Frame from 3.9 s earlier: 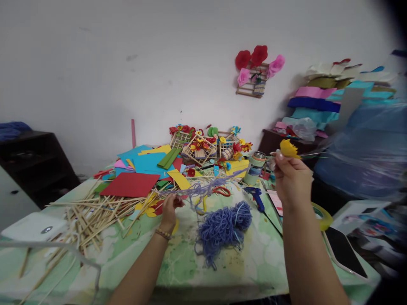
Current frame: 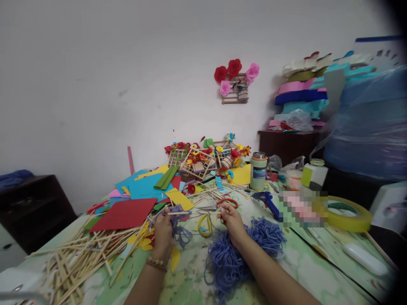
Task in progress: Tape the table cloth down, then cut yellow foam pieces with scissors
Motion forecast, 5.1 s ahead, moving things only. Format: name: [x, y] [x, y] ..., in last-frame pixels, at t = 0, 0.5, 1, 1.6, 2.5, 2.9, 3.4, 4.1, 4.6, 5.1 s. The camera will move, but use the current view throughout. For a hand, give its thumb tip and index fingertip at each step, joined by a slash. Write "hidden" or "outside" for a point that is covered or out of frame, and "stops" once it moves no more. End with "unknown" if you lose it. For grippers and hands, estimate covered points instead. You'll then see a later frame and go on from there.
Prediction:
small purple yarn tangle: [180, 225] [196, 227] [192, 222] [181, 229] [203, 221] [198, 224] [195, 229] [182, 210] [179, 209] [248, 218]
wooden stick: [178, 213] [181, 232] [164, 201] [164, 212] [117, 230] [139, 223] [137, 243] [135, 262] [164, 233] [162, 224]
left hand: [173, 203]/[174, 210] [200, 225]/[197, 224] [172, 206]/[166, 199] [156, 201]/[161, 206] [103, 218]/[108, 224] [127, 211]/[122, 219] [134, 214]/[124, 216] [145, 215]/[141, 217] [156, 208]/[156, 205] [147, 210]/[144, 210]
right hand: [218, 207]/[220, 207] [210, 215]/[212, 215] [216, 211]/[219, 210] [202, 235]/[199, 229] [252, 199]/[251, 207] [237, 200]/[238, 208] [215, 213]/[216, 204] [156, 181]/[162, 185] [168, 176]/[173, 178] [228, 203]/[242, 207]

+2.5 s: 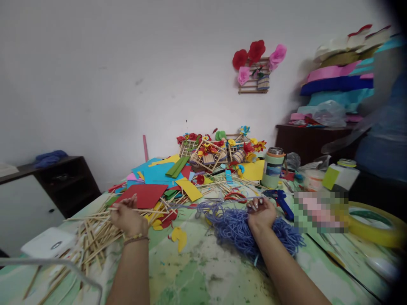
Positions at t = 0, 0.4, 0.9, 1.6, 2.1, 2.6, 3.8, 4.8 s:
small purple yarn tangle: [211, 211] [206, 214] [203, 218] [191, 198] [188, 196] [258, 215] hidden hidden
wooden stick: [132, 209] [152, 205] [150, 222] [147, 238] [174, 217] [172, 209] hidden hidden
left hand: [121, 197]/[125, 203] [142, 194]/[137, 200] [147, 197]/[139, 198] [157, 199]/[154, 201] [167, 194]/[167, 191] [158, 195]/[156, 195] [153, 217]/[154, 218] [138, 203]/[142, 198]
right hand: [263, 196]/[262, 204] [248, 195]/[248, 203] [223, 205]/[225, 197] [168, 168]/[173, 172] [180, 164]/[184, 167] [238, 197]/[253, 203] [203, 206]/[203, 211] [202, 208]/[202, 212]

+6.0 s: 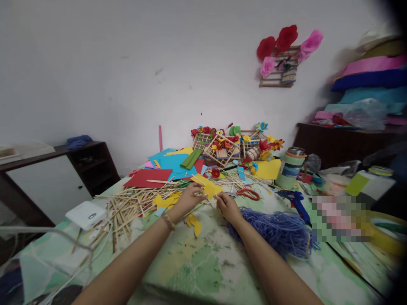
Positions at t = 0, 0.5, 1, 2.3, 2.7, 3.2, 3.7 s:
small yellow foam square: [211, 193] [217, 184] [227, 190] [227, 191] [227, 192] [223, 195] [217, 189]
left hand: [206, 195]/[205, 195] [216, 188]/[217, 193] [182, 180]/[188, 179] [189, 197]/[190, 199] [179, 189]/[181, 191] [222, 190]/[222, 192] [213, 186]/[213, 190]
right hand: [217, 198]/[216, 203] [222, 193]/[220, 190] [226, 189]/[229, 197] [225, 190]/[227, 198] [225, 190]/[228, 199] [227, 188]/[227, 199] [251, 234]/[249, 217]

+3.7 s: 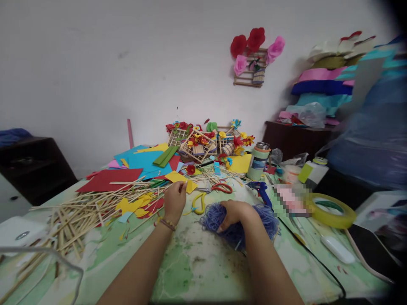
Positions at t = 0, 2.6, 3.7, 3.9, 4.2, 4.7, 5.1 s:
large purple yarn bundle: [240, 224] [179, 179] stops
small yellow foam square: [190, 186] [192, 192] [197, 182] [199, 183] stops
scissors with red and yellow handles: [209, 191] [229, 171] [217, 206] stops
left hand: [186, 183]/[186, 187] [189, 187]/[191, 191] [199, 187]/[198, 192] [201, 188]/[200, 191] [202, 189]/[202, 192] stops
right hand: [223, 227]/[221, 210] [229, 176]/[234, 170] [221, 224]/[209, 206] [221, 221]/[209, 206] [225, 217]/[209, 206] stops

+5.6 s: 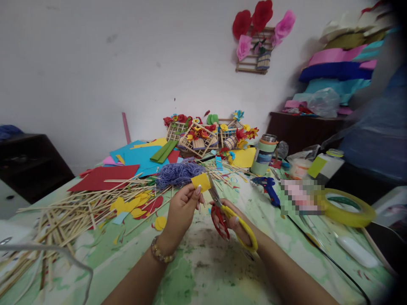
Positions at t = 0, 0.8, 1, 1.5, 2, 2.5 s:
left hand: [203, 187]/[204, 192] [201, 187]/[202, 192] [204, 189]/[203, 200] [205, 189]/[202, 203] [204, 188]/[200, 204] [202, 187]/[197, 203]

